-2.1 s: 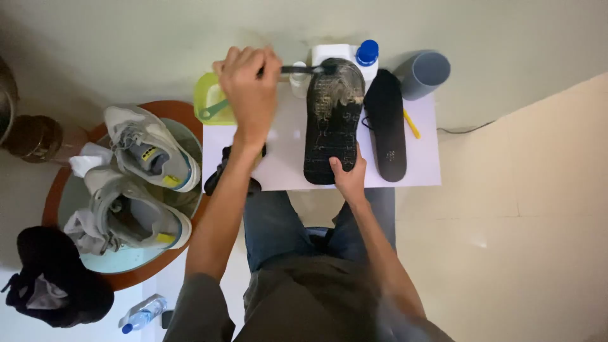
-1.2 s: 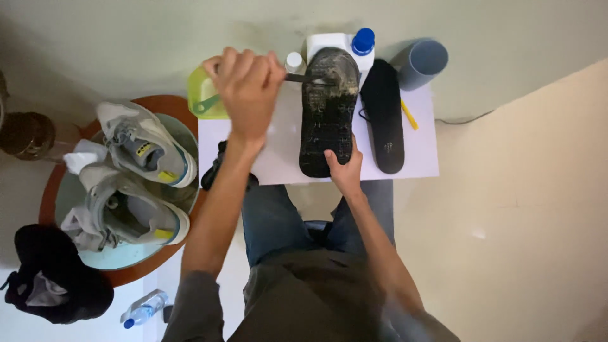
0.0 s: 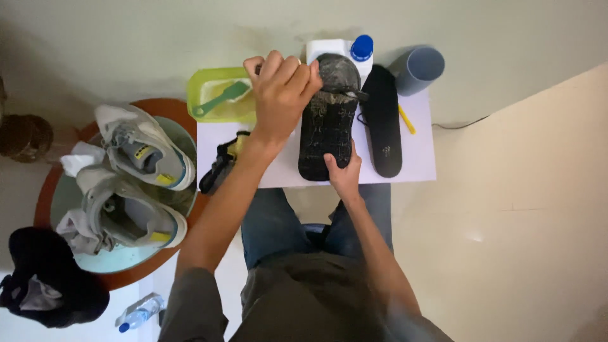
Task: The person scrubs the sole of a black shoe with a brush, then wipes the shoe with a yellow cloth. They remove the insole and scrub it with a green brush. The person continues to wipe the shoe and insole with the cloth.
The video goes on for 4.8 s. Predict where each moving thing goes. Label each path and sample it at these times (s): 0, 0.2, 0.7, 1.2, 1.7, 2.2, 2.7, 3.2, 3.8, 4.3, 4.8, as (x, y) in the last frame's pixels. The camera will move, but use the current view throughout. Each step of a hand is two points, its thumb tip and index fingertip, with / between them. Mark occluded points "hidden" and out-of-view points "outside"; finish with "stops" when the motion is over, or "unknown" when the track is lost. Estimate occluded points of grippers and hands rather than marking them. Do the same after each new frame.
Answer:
black shoe: (329, 117) (327, 116) (329, 116) (332, 116) (331, 118) (333, 116) (332, 117) (332, 117) (341, 135) (336, 126) (332, 117)
thin black brush: (328, 89) (293, 95) (274, 84) (288, 91) (283, 103) (236, 103) (246, 113) (252, 112) stops
yellow and grey cloth: (222, 162) (222, 162) (222, 162) (222, 162) (222, 162) (222, 162) (222, 162) (240, 159) (356, 75) (362, 44) (314, 86)
left hand: (313, 61)/(298, 90) (270, 71)/(264, 95) (236, 59)/(241, 92) (259, 65)/(257, 97) (259, 80)/(253, 112) (221, 119)/(221, 117) (251, 118)/(242, 103) (255, 172)/(240, 151) (347, 87)/(356, 54) (343, 59)/(345, 48) (245, 50)/(271, 33)

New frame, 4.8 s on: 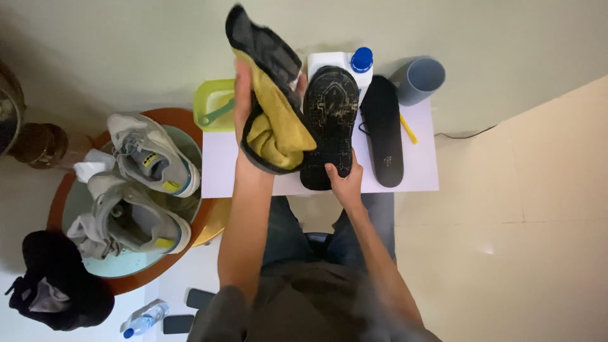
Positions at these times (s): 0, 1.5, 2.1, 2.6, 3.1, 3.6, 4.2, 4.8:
black shoe: (331, 127) (334, 116) (328, 128) (324, 180) (321, 179) (325, 179) (321, 180) (314, 180)
yellow and grey cloth: (273, 105) hidden (261, 125) (338, 116) (337, 119) (341, 120) (323, 121) (302, 116)
left hand: (241, 65)/(266, 49) (255, 75)/(280, 76) (291, 127)/(313, 81) (376, 110)/(362, 87) (376, 84)/(363, 75) (342, 114)/(365, 76) (340, 97)/(348, 63) (317, 83)/(316, 64)
right hand: (328, 164)/(334, 154) (329, 159)/(331, 150) (329, 163)/(335, 152) (330, 163)/(337, 165) (327, 162)/(336, 163) (374, 135)/(385, 100) (345, 121)/(360, 95) (328, 72)/(331, 46)

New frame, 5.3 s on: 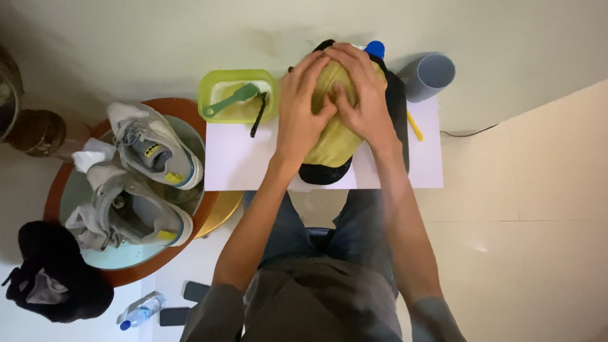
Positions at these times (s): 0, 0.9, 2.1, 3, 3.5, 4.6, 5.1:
black shoe: (323, 173) (336, 170) (333, 173) (336, 173) (334, 174) (340, 120) (340, 141)
yellow and grey cloth: (334, 109) (333, 108) (342, 102) (340, 103) (337, 103) (274, 152) (339, 99)
left hand: (329, 95)/(327, 58) (322, 99)/(313, 78) (340, 120)/(320, 94) (324, 149)/(315, 110) (322, 147)/(321, 119) (327, 149)/(315, 135) (334, 118)/(338, 97)
right hand: (339, 82)/(327, 52) (328, 86)/(324, 48) (357, 129)/(381, 96) (356, 136)/(366, 119) (356, 132)/(356, 118) (347, 144)/(354, 128) (339, 144)/(344, 130)

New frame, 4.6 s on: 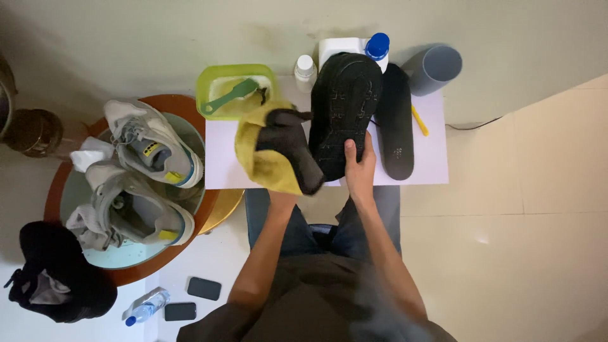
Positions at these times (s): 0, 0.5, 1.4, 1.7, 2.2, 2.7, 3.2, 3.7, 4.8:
black shoe: (344, 114) (344, 135) (325, 118) (320, 131) (326, 143) (327, 142) (330, 132) (340, 129) (327, 136)
yellow and grey cloth: (276, 148) (343, 92) (280, 160) (281, 165) (280, 168) (274, 168) (307, 165) (349, 186) (369, 202)
left hand: (331, 144)/(319, 130) (338, 112)/(342, 90) (268, 162)/(268, 152) (290, 164)/(277, 152) (278, 158)/(274, 146) (265, 151)/(262, 145) (326, 171)/(304, 150) (349, 192)/(360, 181) (366, 199)/(388, 178)
right hand: (351, 138)/(358, 122) (343, 138)/(347, 124) (333, 162)/(369, 122) (331, 163)/(342, 133) (348, 172)/(361, 141) (354, 182)/(379, 143) (354, 177)/(384, 135) (359, 171)/(396, 126) (349, 195)/(407, 151)

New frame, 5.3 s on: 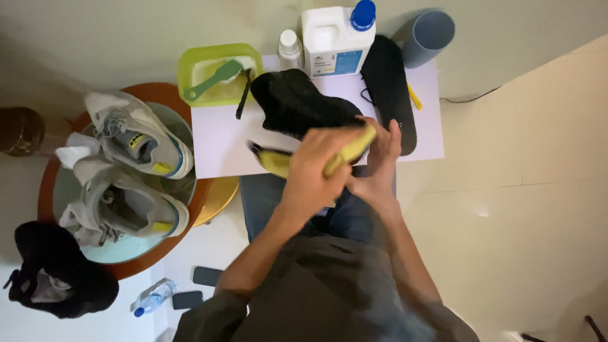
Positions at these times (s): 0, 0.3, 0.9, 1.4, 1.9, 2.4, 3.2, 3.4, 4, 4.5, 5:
black shoe: (306, 107) (311, 104) (318, 114) (332, 134) (325, 132) (333, 136) (335, 140) (344, 137) (330, 136) (345, 138) (337, 140)
yellow and grey cloth: (328, 157) (315, 163) (312, 188) (289, 115) (268, 127) (295, 145) (290, 102) (329, 133) (266, 128) (316, 131) (279, 130)
left hand: (347, 159)/(365, 135) (302, 150)/(314, 115) (302, 177)/(324, 168) (301, 117)/(304, 94) (255, 120)/(252, 88) (320, 146)/(320, 129) (267, 101)/(250, 83) (349, 151)/(346, 118) (272, 139)/(276, 123) (321, 145)/(334, 136) (285, 135)/(297, 129)
right hand: (331, 166)/(401, 121) (329, 156)/(403, 108) (343, 154)/(406, 104) (370, 169)/(390, 135) (374, 162)/(381, 138) (374, 166)/(375, 138) (374, 167)/(377, 135) (371, 170)/(377, 135) (382, 162)/(376, 130) (395, 160)/(389, 131) (393, 162)/(389, 137)

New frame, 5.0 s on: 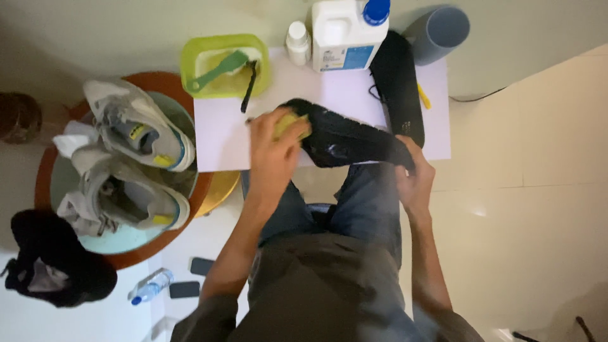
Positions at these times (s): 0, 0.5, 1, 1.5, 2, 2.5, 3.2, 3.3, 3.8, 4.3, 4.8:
black shoe: (345, 138) (355, 142) (354, 139) (348, 126) (327, 117) (323, 120) (318, 115) (318, 115) (348, 97) (447, 105) (446, 104)
yellow and grey cloth: (288, 126) (329, 93) (324, 101) (260, 140) (241, 134) (249, 136) (252, 136) (252, 136) (303, 128) (375, 116) (366, 125)
left hand: (293, 131)/(306, 125) (326, 88)/(329, 65) (322, 108)/(342, 104) (259, 149)/(271, 136) (250, 141)/(248, 123) (266, 147)/(256, 124) (268, 148)/(257, 121) (267, 146)/(257, 119) (313, 140)/(306, 115) (376, 131)/(378, 104) (379, 140)/(372, 112)
right hand: (400, 163)/(398, 137) (396, 159)/(397, 138) (400, 159)/(399, 134) (411, 147)/(409, 120) (379, 135)/(378, 119) (376, 135)/(377, 129) (318, 150)/(335, 96) (317, 155)/(335, 89) (347, 142)/(388, 88) (423, 134)/(464, 104) (421, 135)/(459, 108)

